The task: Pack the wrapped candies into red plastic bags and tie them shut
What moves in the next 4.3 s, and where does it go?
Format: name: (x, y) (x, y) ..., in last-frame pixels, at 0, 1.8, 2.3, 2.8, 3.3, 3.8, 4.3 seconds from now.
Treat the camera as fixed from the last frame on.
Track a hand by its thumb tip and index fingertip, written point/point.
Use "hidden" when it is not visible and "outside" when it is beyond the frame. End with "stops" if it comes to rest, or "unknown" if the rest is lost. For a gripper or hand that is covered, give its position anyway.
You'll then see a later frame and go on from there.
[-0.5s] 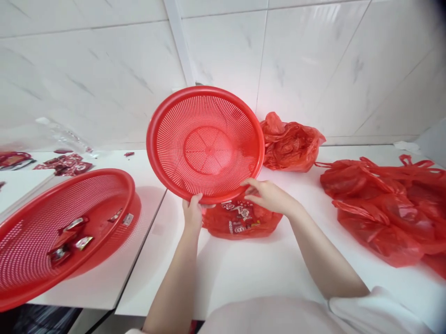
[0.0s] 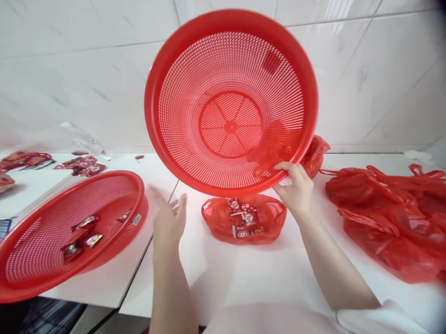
red plastic mesh basket: (231, 107) (42, 270) (76, 238) (88, 222) stops
red plastic mesh basket: (71, 235) hidden (201, 165) stops
red plastic bag: (244, 219) (244, 219) (244, 219) (248, 217) (249, 217) (253, 208) (257, 219)
right hand: (274, 176)/(276, 170) (141, 265)/(140, 246) (128, 249)/(133, 226) (206, 230)/(203, 230) (279, 212)/(278, 205) (300, 171)/(304, 168) (250, 187)/(238, 183)

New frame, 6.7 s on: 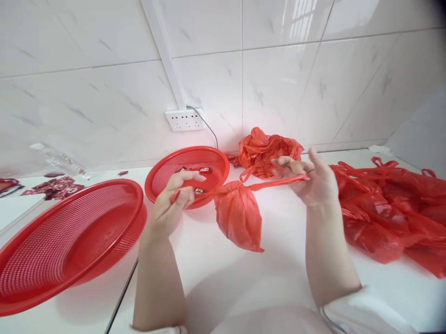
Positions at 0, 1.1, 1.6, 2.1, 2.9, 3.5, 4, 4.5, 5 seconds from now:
red plastic bag: (238, 214) (262, 203) (384, 195) (377, 185) stops
red plastic bag: hidden hidden hidden hidden (269, 161) (300, 125) (217, 178) (196, 171) (230, 213)
crumpled red plastic bag: hidden hidden hidden hidden hidden hidden (241, 155) (279, 181) (287, 188)
left hand: (189, 189)/(203, 186) (215, 192)/(213, 195) (216, 196)/(213, 200) (213, 199)/(214, 204) (219, 202)/(222, 204) (221, 199)/(222, 200) (222, 189)/(226, 181) (203, 174)/(205, 172) (227, 208)/(231, 188)
right hand: (310, 149)/(308, 180) (276, 197)/(260, 188) (366, 187)/(367, 176) (261, 160)/(257, 159) (264, 174)/(261, 170) (302, 148)/(295, 136) (244, 199)/(228, 183) (281, 179)/(277, 177) (257, 192)/(255, 194)

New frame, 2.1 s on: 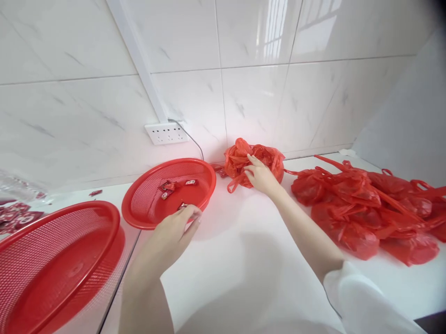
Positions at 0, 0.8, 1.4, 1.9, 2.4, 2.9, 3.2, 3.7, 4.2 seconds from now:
red plastic bag: hidden (255, 171) (279, 137) (202, 196) (178, 193) (218, 233) (235, 221) (239, 234) (235, 223)
crumpled red plastic bag: hidden hidden hidden (226, 171) (266, 192) (274, 199) (279, 203) stops
left hand: (200, 218)/(201, 223) (206, 220)/(210, 221) (208, 216)/(210, 217) (209, 206)/(213, 196) (187, 192)/(189, 189) (215, 226)/(218, 204) unknown
right hand: (247, 171)/(243, 170) (252, 183)/(248, 180) (283, 158)/(277, 147) (232, 214)/(215, 200) (268, 189)/(264, 187) (245, 205)/(243, 208) (262, 190)/(255, 198) (246, 219)/(243, 229) unknown

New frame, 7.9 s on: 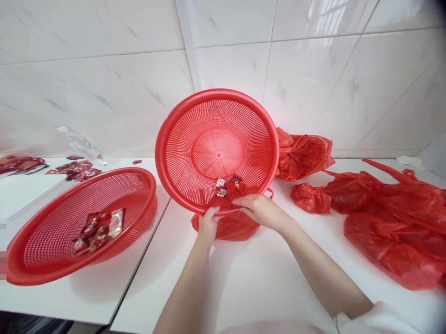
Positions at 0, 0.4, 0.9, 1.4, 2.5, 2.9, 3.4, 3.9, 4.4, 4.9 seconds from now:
red plastic mesh basket: (217, 151) (186, 148) (239, 151) (210, 147) (248, 148) (226, 146) (182, 142) (177, 141) (181, 140) (254, 152)
dark red and white wrapped candy: (221, 184) (221, 184) (236, 185) (242, 218) (242, 218) (242, 218) (242, 218) (242, 218) (242, 218) hidden
red wrapped candy: hidden (215, 180) (215, 180) (215, 180) (244, 186) (256, 185) (251, 189) (248, 196) hidden hidden
small pink wrapped candy: (221, 193) (221, 193) (221, 193) (221, 193) (221, 193) (221, 193) (221, 193) (221, 193) (221, 193) (236, 205)
left hand: (219, 205)/(216, 197) (209, 201)/(204, 190) (236, 212)/(229, 198) (220, 205)/(215, 193) (234, 214)/(228, 202) (224, 209)/(216, 194) (205, 202)/(194, 189) (203, 202)/(194, 193) (205, 203)/(194, 189) (233, 215)/(231, 203)
right hand: (241, 208)/(231, 203) (240, 205)/(232, 199) (234, 209)/(226, 195) (238, 204)/(239, 206) (242, 199)/(241, 186) (260, 175)/(247, 177) (247, 185)/(243, 186) (242, 195)/(239, 185) (246, 198)/(243, 191) (237, 211)/(230, 201)

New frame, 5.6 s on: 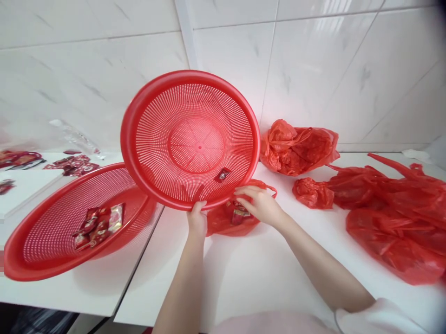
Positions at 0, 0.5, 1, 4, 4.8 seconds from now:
red plastic mesh basket: (79, 222) (79, 222) (79, 222) (194, 169) (196, 165)
red plastic mesh basket: (190, 140) (228, 148) (182, 145) (64, 231) (64, 231)
dark red wrapped candy: (222, 174) (237, 203) (240, 205) hidden hidden
left hand: (206, 200)/(199, 188) (213, 205)/(210, 202) (199, 199)/(200, 194) (189, 196)/(195, 200) (199, 210)/(198, 217)
right hand: (240, 198)/(232, 195) (236, 213)/(230, 200) (250, 205)/(233, 202) (127, 268)/(127, 265) (286, 187)/(277, 181)

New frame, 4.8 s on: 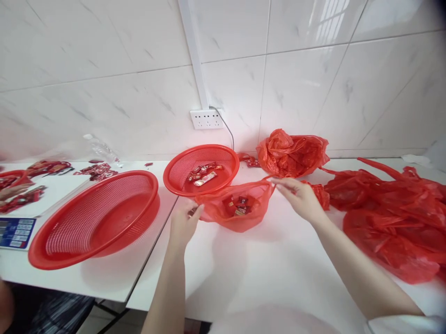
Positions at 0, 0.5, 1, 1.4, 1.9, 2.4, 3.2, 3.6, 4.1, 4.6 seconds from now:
red plastic bag: (237, 206) (252, 200) (258, 190) (240, 196) (239, 219) (239, 214) (239, 213) (240, 208) (259, 184) (261, 208)
left hand: (203, 206)/(202, 213) (213, 177)/(216, 176) (206, 184)/(207, 181) (206, 171)/(209, 153) (254, 189)/(253, 208) (231, 171)/(244, 168) (235, 191)/(242, 174) (242, 186)/(250, 182) (217, 177)/(224, 170) (227, 191)/(221, 200)
right hand: (278, 185)/(271, 181) (307, 159)/(307, 144) (317, 155)/(316, 141) (291, 166)/(289, 152) (260, 192)/(248, 181) (276, 180)/(278, 180) (245, 199)/(240, 175) (251, 181)/(249, 191) (301, 162)/(301, 180) (264, 194)/(265, 181)

